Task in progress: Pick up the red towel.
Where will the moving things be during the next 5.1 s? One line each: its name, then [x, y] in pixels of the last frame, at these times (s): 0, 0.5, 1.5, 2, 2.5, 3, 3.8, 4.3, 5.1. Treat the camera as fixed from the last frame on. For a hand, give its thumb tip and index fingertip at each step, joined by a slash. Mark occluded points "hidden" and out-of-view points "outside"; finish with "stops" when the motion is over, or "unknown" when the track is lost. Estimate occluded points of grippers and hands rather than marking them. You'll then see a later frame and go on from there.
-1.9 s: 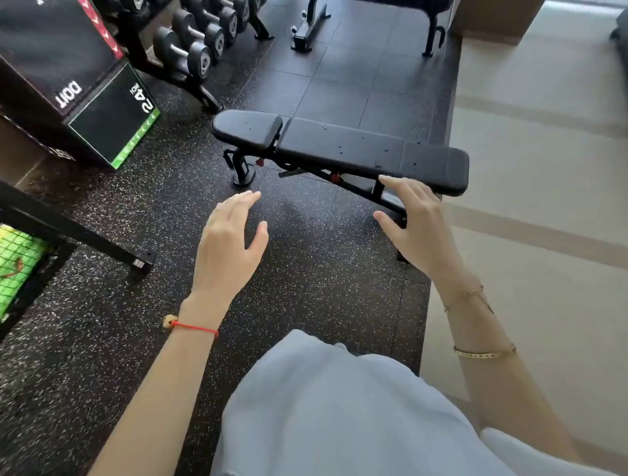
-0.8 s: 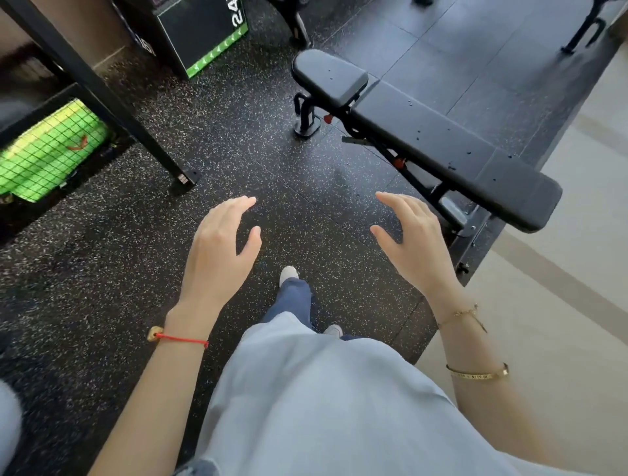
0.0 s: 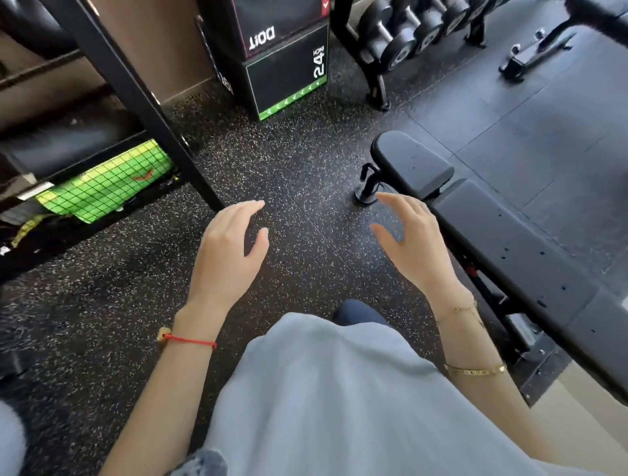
left hand: [262, 229]/[261, 203] [252, 95]/[250, 80] outside outside outside outside outside outside outside
right hand: [376, 224]/[379, 195] [335, 96]/[335, 77] outside outside outside outside outside outside outside

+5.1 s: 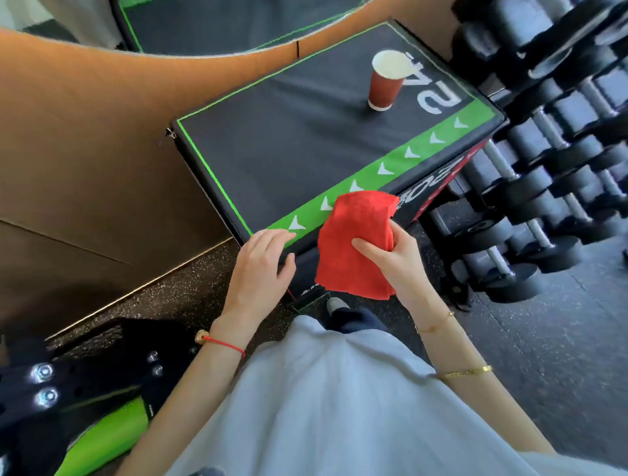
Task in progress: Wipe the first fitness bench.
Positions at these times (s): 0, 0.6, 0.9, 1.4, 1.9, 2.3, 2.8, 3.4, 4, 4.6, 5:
red towel: [357, 244] [413, 440] outside outside outside outside outside outside outside outside outside
left hand: [287, 256]/[291, 238] [345, 374]/[363, 360] outside outside outside outside outside outside outside outside outside
right hand: [354, 242]/[362, 233] [413, 434]/[432, 431] outside outside outside outside outside outside outside outside outside

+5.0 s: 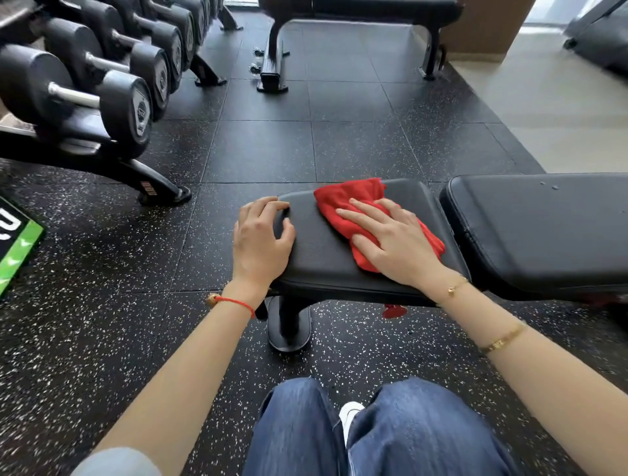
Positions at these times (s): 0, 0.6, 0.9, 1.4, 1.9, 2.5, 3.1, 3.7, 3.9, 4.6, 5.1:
red towel: [373, 222] [353, 242] [366, 218] [402, 198] [415, 199] [410, 198] [415, 202] [405, 202] [325, 210] [379, 238] [396, 202]
left hand: [286, 221]/[285, 207] [264, 238]/[260, 215] [288, 223]/[289, 208] [300, 225]/[300, 212] [299, 226]/[300, 210] [299, 227]/[301, 212] [298, 227]/[301, 212] [283, 238]/[285, 217] [249, 236]/[254, 213] [316, 222]/[317, 207] [326, 225]/[321, 213]
right hand: [355, 236]/[341, 210] [337, 259]/[321, 232] [339, 230]/[330, 204] [373, 203]/[367, 180] [388, 203]/[384, 179] [382, 202]/[377, 180] [389, 206]/[383, 184] [377, 207]/[371, 184] [304, 226]/[290, 202] [359, 255]/[343, 228] [372, 212]/[363, 189]

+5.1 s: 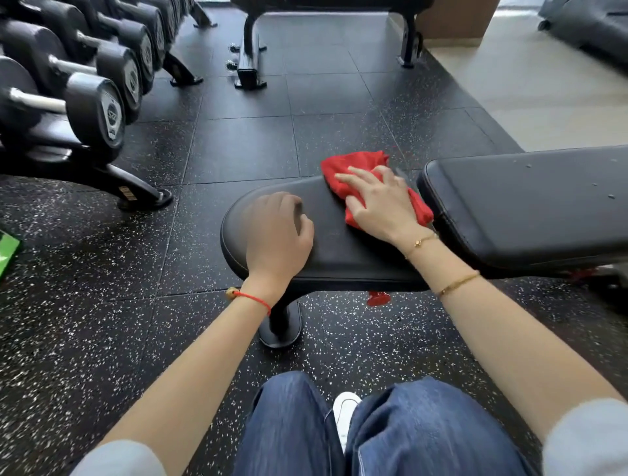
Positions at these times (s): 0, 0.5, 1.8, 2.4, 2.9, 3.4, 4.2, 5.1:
red towel: [372, 188] [395, 210] [498, 187] [502, 178] [537, 175] [533, 185] [516, 184] [532, 221]
left hand: [302, 216]/[296, 204] [301, 219]/[297, 204] [431, 216]/[418, 200] [425, 220]/[419, 205] stops
right hand: [348, 200]/[338, 177] [367, 214]/[363, 190] [476, 193]/[462, 172] [482, 185]/[466, 164] [516, 179]/[504, 158] [516, 194]/[500, 173] [492, 196]/[478, 171] [522, 236]/[497, 207]

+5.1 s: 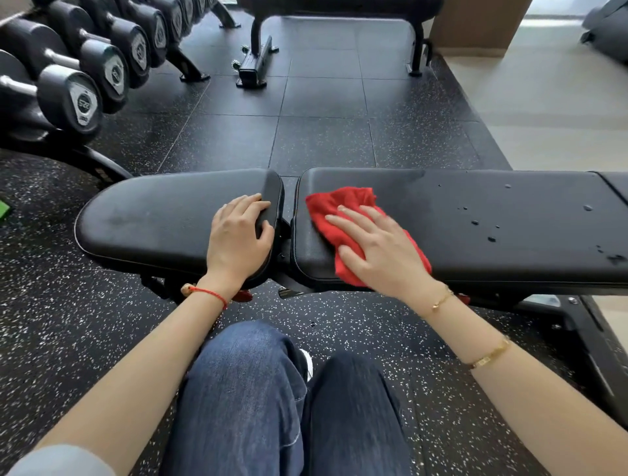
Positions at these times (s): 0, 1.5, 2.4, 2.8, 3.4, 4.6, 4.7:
red towel: [360, 234] [426, 190] [424, 228] [462, 213] [485, 209] [474, 219] [495, 212]
left hand: [263, 223]/[266, 205] [339, 209]/[337, 193] [345, 224]/[347, 208] [345, 223]/[346, 207] [388, 225]/[381, 207] stops
right hand: [342, 247]/[331, 216] [401, 190]/[400, 169] [403, 241]/[391, 211] [432, 213]/[431, 189] [453, 204]/[459, 183] [456, 232]/[440, 206] [478, 221]/[464, 196]

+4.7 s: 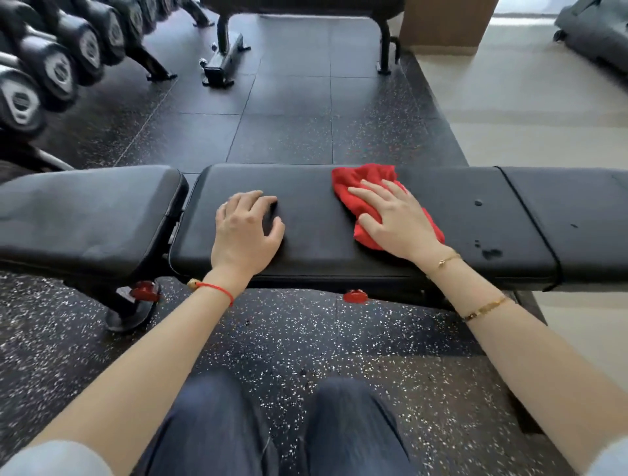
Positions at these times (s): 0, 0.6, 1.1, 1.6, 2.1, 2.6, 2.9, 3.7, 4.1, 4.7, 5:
red towel: [382, 205] [396, 219] [336, 225] [360, 196] [399, 185] [412, 209] [369, 185] [353, 205] [414, 201] [511, 218] [429, 229]
left hand: [275, 219]/[271, 201] [276, 219]/[274, 202] [272, 220]/[271, 200] [273, 220]/[272, 200] [273, 220]/[273, 201] [273, 221]/[272, 201] [274, 220]/[272, 202] [273, 220]/[273, 201] [274, 221]/[271, 202] [363, 225]/[358, 211] [363, 227]/[358, 211]
right hand: [364, 215]/[354, 189] [373, 231]/[362, 203] [314, 239]/[304, 211] [332, 207]/[324, 181] [370, 190]/[368, 168] [389, 217]/[381, 192] [342, 192]/[337, 170] [329, 220]/[317, 194] [390, 207]/[385, 183] [483, 215]/[478, 195] [408, 243]/[394, 214]

